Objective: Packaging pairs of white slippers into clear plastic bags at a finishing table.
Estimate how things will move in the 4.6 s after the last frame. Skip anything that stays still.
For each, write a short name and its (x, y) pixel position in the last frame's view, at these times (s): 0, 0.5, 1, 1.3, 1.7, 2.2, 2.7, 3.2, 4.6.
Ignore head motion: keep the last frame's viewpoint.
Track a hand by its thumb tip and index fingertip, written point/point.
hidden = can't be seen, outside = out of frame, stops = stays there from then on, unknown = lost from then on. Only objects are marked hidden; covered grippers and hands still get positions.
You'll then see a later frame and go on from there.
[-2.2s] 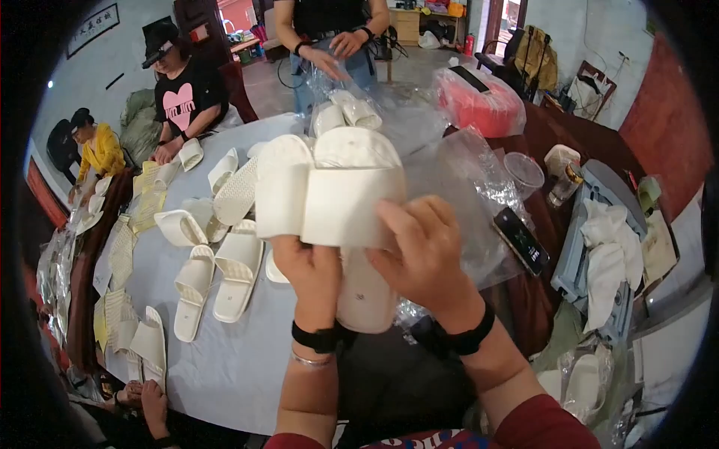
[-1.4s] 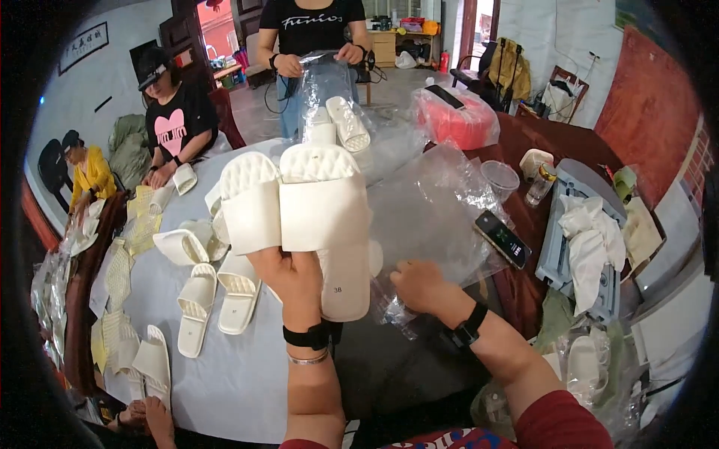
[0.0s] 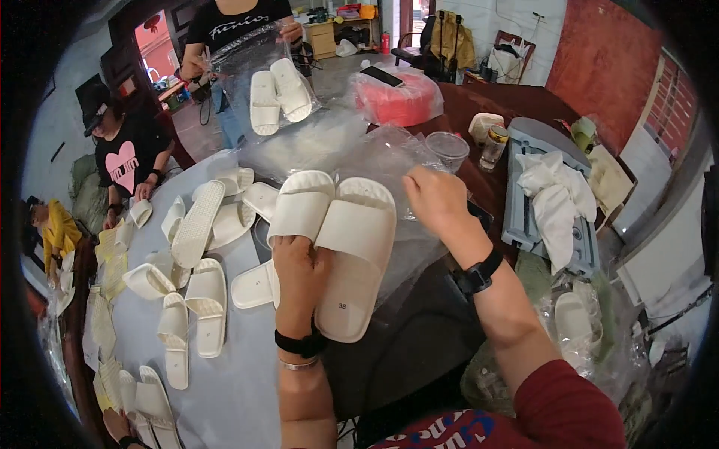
pair of white slippers: (331, 245) (336, 290) (329, 270) (325, 276) (329, 280) (344, 334) (320, 357) (302, 384) (349, 241)
clear plastic bag: (393, 208) (380, 198) (378, 201) (376, 202) (383, 207) (386, 220) (394, 239) (367, 249) (393, 251)
left hand: (316, 248)/(315, 232) (325, 289)/(327, 281) (327, 267)/(320, 264) (315, 276)/(311, 269) (328, 278)/(321, 276) (323, 339)/(337, 316) (307, 363)/(309, 335) (282, 386)/(286, 361) (352, 228)/(342, 227)
right hand: (405, 179)/(412, 185) (369, 233)/(371, 231) (371, 253)/(374, 252) (388, 259)/(390, 258) (386, 283)/(386, 278) (424, 239)/(428, 237) (415, 341)/(414, 331) (382, 331)/(370, 301) (382, 361)/(380, 348)

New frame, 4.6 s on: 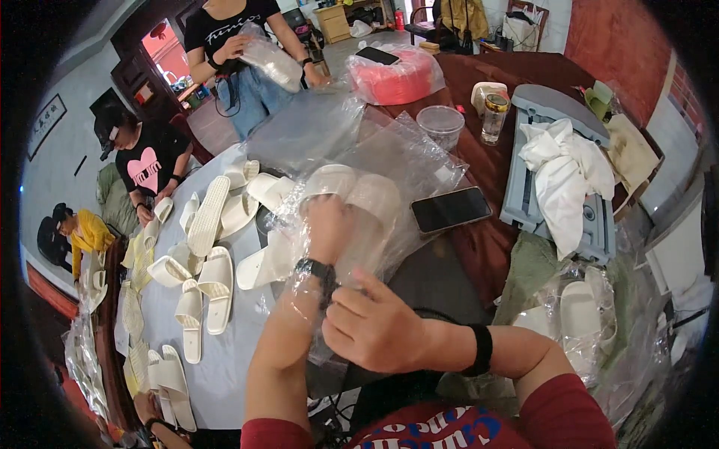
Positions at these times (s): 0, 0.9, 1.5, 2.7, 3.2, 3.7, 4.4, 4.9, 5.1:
pair of white slippers: (346, 222) (337, 284) (348, 273) (337, 279) (334, 284) (345, 293) (341, 285) (342, 282) (342, 273)
clear plastic bag: (343, 236) (329, 302) (346, 291) (326, 293) (339, 306) (348, 295) (343, 285) (344, 282) (342, 275)
left hand: (348, 210)/(340, 209) (188, 271)/(189, 267) (311, 302)/(298, 263) (252, 297)/(254, 303) (295, 369)/(271, 339) (303, 354)/(300, 364) (317, 328)/(313, 313) (313, 313)/(319, 299) (304, 299)/(316, 284)
right hand: (341, 340)/(340, 328) (347, 274)/(335, 232) (353, 306)/(331, 280) (372, 348)/(372, 346) (414, 316)/(415, 310) (407, 312)/(421, 305) (383, 343)/(366, 308) (389, 324)/(367, 302) (376, 313)/(353, 286)

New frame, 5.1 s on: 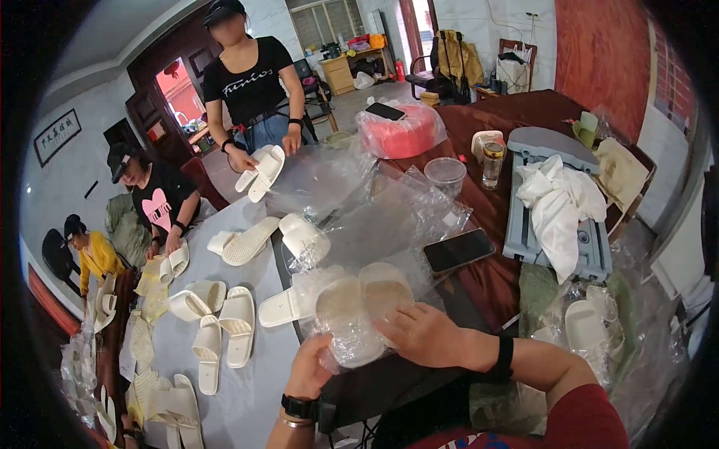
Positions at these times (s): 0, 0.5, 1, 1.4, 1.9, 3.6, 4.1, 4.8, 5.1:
pair of white slippers: (362, 312) (364, 293) (365, 327) (359, 332) (362, 334) (336, 334) (341, 331) (376, 322) (464, 299)
clear plastic bag: (362, 314) (363, 300) (365, 330) (361, 335) (364, 337) (338, 337) (344, 335) (376, 327) (458, 305)
left hand: (325, 337)/(336, 324) (325, 329)/(346, 311) (304, 329)/(326, 321) (303, 346)/(271, 329) outside/(428, 420) (301, 383)/(309, 376) (326, 377)/(335, 367) (327, 398)/(353, 353) (389, 361)/(416, 340)
right hand: (394, 346)/(374, 322) (397, 313)/(384, 301) (391, 365)/(376, 357) (396, 379)/(370, 370) (398, 383)/(372, 370) (375, 381)/(358, 368) (377, 374)/(359, 361) (401, 382)/(404, 361) (471, 432)/(491, 401)

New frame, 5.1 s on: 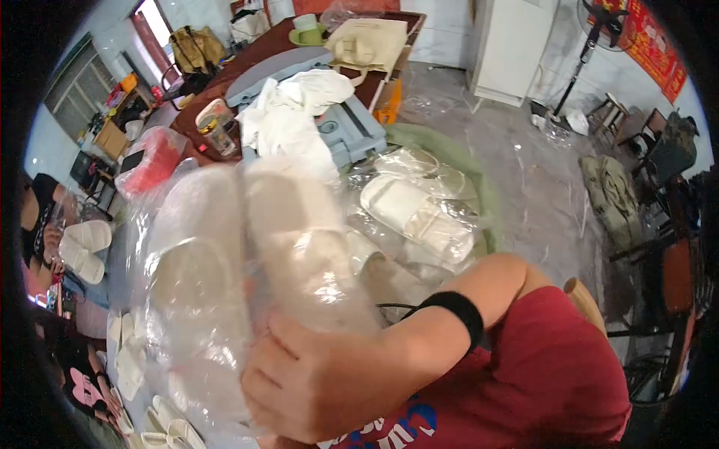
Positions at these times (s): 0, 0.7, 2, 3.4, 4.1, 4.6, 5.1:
pair of white slippers: (253, 275) (376, 255) (410, 226) (410, 226) (410, 226) hidden hidden
clear plastic bag: (247, 286) (371, 267) (415, 231) (415, 231) (415, 231) hidden hidden
clear plastic bag: (181, 274) (181, 274) (181, 274) (181, 274) (197, 286) (191, 293) (163, 311)
green woven sack: (416, 213) (412, 255) (376, 266) stops
left hand: (239, 373)/(248, 339) (261, 308)/(307, 269) (244, 271)/(249, 260) (266, 338)/(249, 325) (171, 340)/(172, 346) (155, 337)/(159, 336) (85, 334)/(83, 322)
right hand: (281, 414)/(265, 380) (478, 191)/(485, 184) (441, 220)/(434, 180) (292, 168)/(278, 154) (182, 229)/(170, 209) (219, 313)/(215, 295) (236, 294)/(235, 278)

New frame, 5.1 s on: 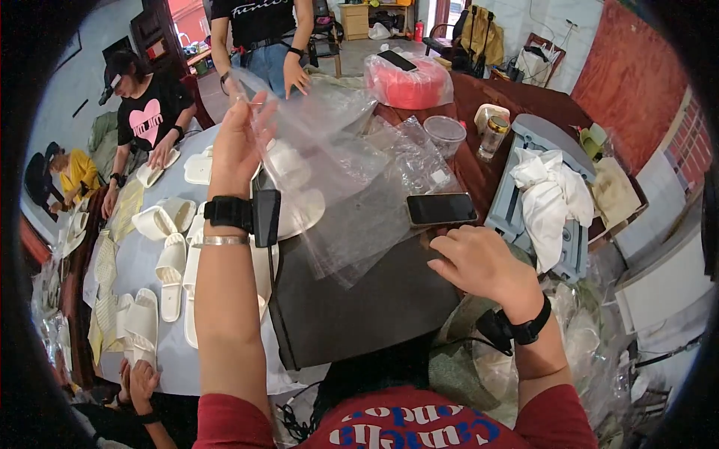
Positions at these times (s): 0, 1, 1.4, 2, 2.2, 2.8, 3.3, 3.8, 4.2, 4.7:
pair of white slippers: (219, 275) (219, 275) (219, 275) (226, 275) (213, 274) (277, 318) (298, 303) (329, 284) (362, 272) (347, 283)
clear plastic bag: (331, 185) (370, 253) (366, 249) (365, 246) (370, 247) (383, 247) (381, 257) (380, 263) (370, 278) (351, 289)
left hand: (238, 105)/(249, 97) (293, 260)/(299, 267) (226, 297)/(215, 293) (224, 271)/(219, 277) (202, 284)/(196, 276) (270, 330)/(268, 314) (299, 322)/(298, 302) (328, 303)/(322, 295) (363, 272)/(356, 262) (273, 277)/(261, 268)
right hand: (433, 264)/(447, 255) (358, 308)/(376, 296) (368, 296)/(389, 288) (383, 285)/(385, 283) (385, 285)/(386, 283) (366, 310)/(365, 307) (345, 326)/(346, 322) (318, 350)/(313, 341) (308, 388)/(293, 371) (380, 266)/(375, 256)

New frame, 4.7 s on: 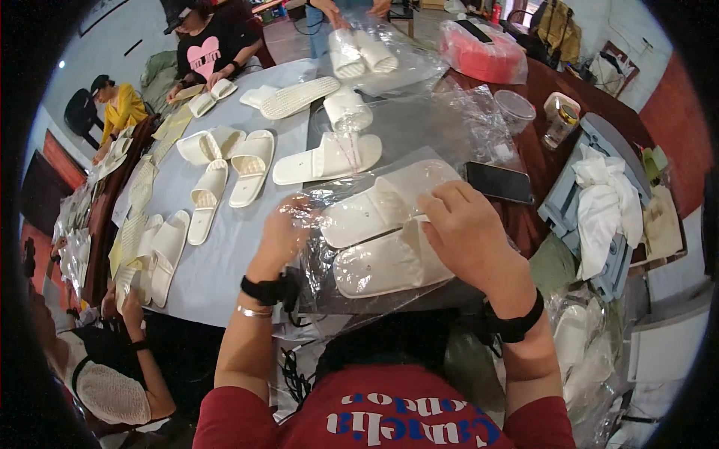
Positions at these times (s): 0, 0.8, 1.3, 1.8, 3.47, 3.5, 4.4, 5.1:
pair of white slippers: (393, 230) (397, 230) (385, 224) (374, 223) (406, 243) (409, 243) (396, 229) (401, 235)
clear plastic bag: (393, 241) (396, 238) (384, 230) (373, 234) (413, 262) (415, 261) (406, 247) (410, 240)
left hand: (315, 213)/(305, 203) (378, 259)/(364, 208) (358, 262)/(335, 215) (346, 264)/(319, 223) (333, 323)/(331, 276) (336, 323)/(336, 276) (340, 309)/(341, 282) (357, 285)/(342, 277)
right hand: (431, 222)/(429, 209) (397, 231)/(395, 204) (386, 265)/(377, 236) (386, 325)/(364, 290) (478, 314)/(472, 299) (481, 314)/(475, 300) (464, 315)/(465, 299) (470, 293)/(479, 282)

